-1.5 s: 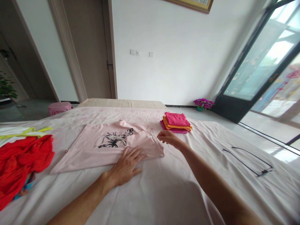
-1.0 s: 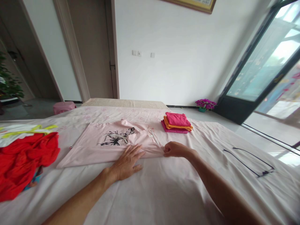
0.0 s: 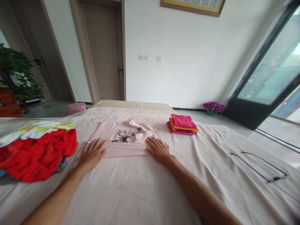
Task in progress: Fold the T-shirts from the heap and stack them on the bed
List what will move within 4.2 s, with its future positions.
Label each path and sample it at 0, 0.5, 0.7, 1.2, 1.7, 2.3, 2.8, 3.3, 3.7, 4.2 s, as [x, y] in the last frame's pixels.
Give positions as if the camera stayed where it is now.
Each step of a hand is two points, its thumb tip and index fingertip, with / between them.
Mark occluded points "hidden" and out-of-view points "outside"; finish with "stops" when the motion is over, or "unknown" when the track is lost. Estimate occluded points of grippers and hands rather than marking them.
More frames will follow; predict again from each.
left hand: [106, 150]/[106, 141] [106, 150]/[106, 141] [106, 150]/[106, 141] [106, 150]/[106, 141] [106, 152]/[108, 141] [106, 152]/[108, 141] [106, 151]/[108, 141] [105, 150]/[108, 141] [100, 137]/[103, 136] [102, 126]/[104, 124]
right hand: [148, 149]/[147, 140] [148, 148]/[148, 140] [148, 148]/[148, 139] [149, 147]/[149, 139] [150, 124]/[148, 125] [139, 122]/[137, 123] [139, 130]/[138, 123] [142, 135]/[136, 130] [142, 137]/[137, 137] [147, 144]/[140, 140]

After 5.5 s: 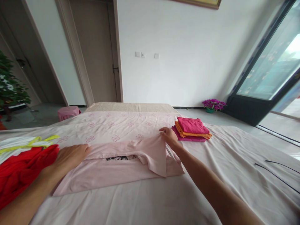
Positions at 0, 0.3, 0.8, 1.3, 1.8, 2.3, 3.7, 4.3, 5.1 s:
left hand: [90, 148]/[86, 154] [92, 146]/[89, 145] [90, 145]/[90, 142] [118, 161]/[123, 161] [141, 163]/[143, 165] [150, 173]/[152, 171] [154, 157]/[155, 147] [156, 161]/[157, 149] [155, 161]/[154, 145]
right hand: [163, 134]/[161, 131] [164, 135]/[163, 136] [166, 135]/[165, 130] [169, 158]/[160, 157] [171, 157]/[162, 156] [170, 160]/[164, 162] [170, 134]/[164, 131] [169, 142]/[166, 144] [163, 141]/[160, 140]

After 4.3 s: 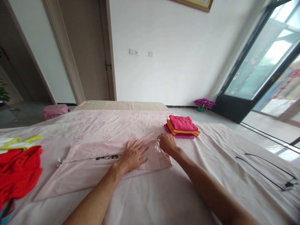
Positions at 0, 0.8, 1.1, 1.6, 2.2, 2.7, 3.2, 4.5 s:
pale pink T-shirt with black print: [112, 161] [112, 161] [112, 160] [117, 159] [115, 160] [116, 160] [117, 161] [123, 161]
left hand: [146, 158]/[149, 147] [146, 158]/[145, 143] [147, 157]/[145, 143] [111, 150]/[111, 141] [95, 156]/[96, 146] [88, 161]/[89, 150] [68, 161]/[70, 159] [93, 144]/[90, 144]
right hand: [160, 139]/[158, 141] [154, 139]/[151, 137] [148, 142]/[147, 135] [149, 141]/[148, 135] [148, 157]/[147, 145] [146, 165]/[146, 151] [147, 167]/[143, 157] [147, 167]/[143, 159]

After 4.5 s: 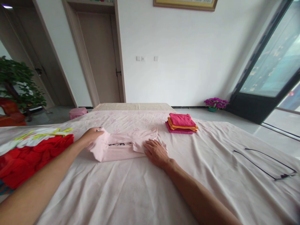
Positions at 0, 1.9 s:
left hand: [107, 132]/[105, 133] [103, 149]/[103, 143]

